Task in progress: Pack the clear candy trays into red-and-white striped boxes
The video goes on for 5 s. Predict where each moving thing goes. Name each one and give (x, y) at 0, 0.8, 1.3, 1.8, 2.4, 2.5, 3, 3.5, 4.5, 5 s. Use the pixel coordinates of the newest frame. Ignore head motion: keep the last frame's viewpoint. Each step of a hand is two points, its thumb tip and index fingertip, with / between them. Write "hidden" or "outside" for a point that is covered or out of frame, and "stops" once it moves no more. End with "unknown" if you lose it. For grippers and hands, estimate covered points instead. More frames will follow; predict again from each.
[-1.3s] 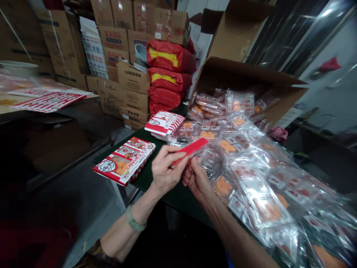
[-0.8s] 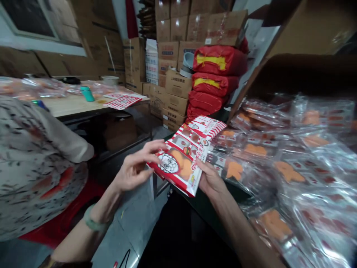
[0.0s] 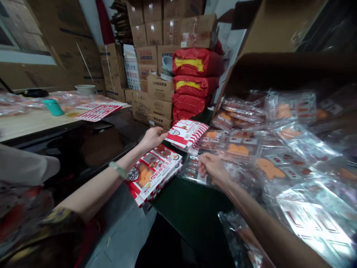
red-and-white striped candy box: (187, 132) (188, 131) (183, 131) (184, 132) (184, 134) (184, 133) (186, 124) (195, 120) (229, 145) (236, 190)
left hand: (166, 136)/(163, 136) (174, 132)/(172, 129) (186, 145)/(180, 139) (184, 146)/(179, 140) (186, 146)/(179, 141) (186, 146)/(179, 140) (185, 147)/(181, 127) (182, 117)/(178, 116) (199, 147)/(191, 144) (204, 206)/(212, 182)
right hand: (196, 157)/(198, 161) (188, 138)/(190, 140) (192, 127)/(194, 129) (191, 121)/(194, 122) (190, 122)/(193, 124) (190, 122)/(193, 124) (190, 109)/(195, 108) (207, 103)/(212, 100) (262, 125)/(255, 127) (256, 163)/(247, 172)

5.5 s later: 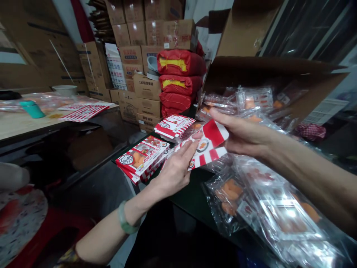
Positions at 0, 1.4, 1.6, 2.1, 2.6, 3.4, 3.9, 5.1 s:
red-and-white striped candy box: (201, 146) (192, 153) (193, 157) (197, 154) (188, 150) (184, 148) (188, 155) (190, 162)
left hand: (190, 165)/(203, 141) (185, 142)/(182, 137) (192, 150)/(187, 143) (190, 157)/(183, 154) (199, 177)/(192, 138) (185, 155)/(182, 139) (185, 161)/(186, 145) (186, 149)/(177, 141)
right hand: (205, 109)/(196, 133) (202, 173)/(191, 168) (197, 178)/(190, 169) (211, 152)/(214, 138) (191, 163)/(196, 167) (205, 148)/(217, 121) (198, 154)/(200, 146) (196, 153)/(212, 138)

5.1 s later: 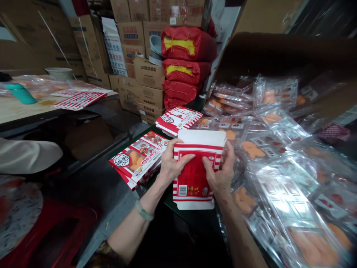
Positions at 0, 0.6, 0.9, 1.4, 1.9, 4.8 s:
red-and-white striped candy box: (197, 170) (199, 158) (201, 156) (200, 156) (199, 159) (198, 161)
left hand: (193, 154)/(182, 142) (185, 141)/(188, 143) (192, 134)/(184, 126) (184, 136)/(190, 137) (197, 139)/(196, 139) (193, 144)/(185, 136)
right hand: (205, 158)/(227, 141) (213, 155)/(223, 143) (230, 145)/(231, 137) (230, 151)/(219, 141) (221, 148)/(221, 144) outside

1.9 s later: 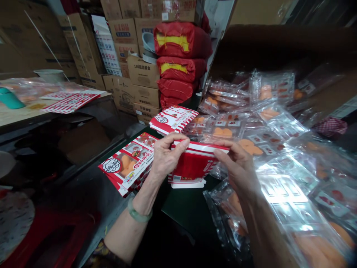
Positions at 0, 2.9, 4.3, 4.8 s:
left hand: (189, 141)/(189, 141) (187, 146)/(179, 137) (192, 146)/(191, 140) (200, 158)/(201, 152)
right hand: (216, 149)/(216, 145) outside (217, 144)/(227, 130) (221, 161)/(219, 170)

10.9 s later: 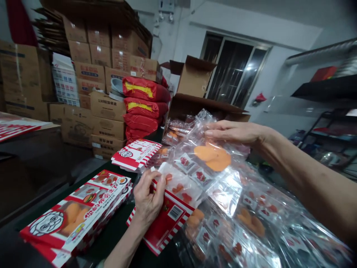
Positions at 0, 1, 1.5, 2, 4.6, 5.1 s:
red-and-white striped candy box: (165, 211) (158, 216) (161, 216) (163, 205) (164, 206) (159, 204)
clear candy tray with orange candy: hidden (166, 181) (168, 179) (209, 151) hidden (161, 175)
left hand: (162, 178)/(162, 179) (148, 183)/(148, 179) (148, 185)/(146, 178) (151, 178)/(143, 167) (144, 186)/(149, 185) (145, 181)/(147, 186)

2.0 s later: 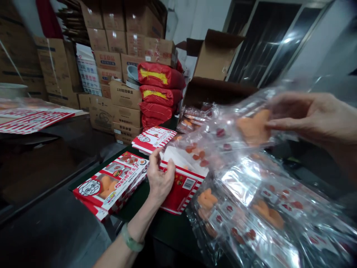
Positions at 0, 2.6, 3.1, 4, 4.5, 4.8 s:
clear candy tray with orange candy: (231, 136) hidden (179, 158) hidden hidden hidden
left hand: (169, 160)/(162, 150) (163, 167)/(167, 167) (163, 162)/(166, 167) (163, 165)/(157, 157) (167, 157)/(167, 161) (166, 159)/(166, 168)

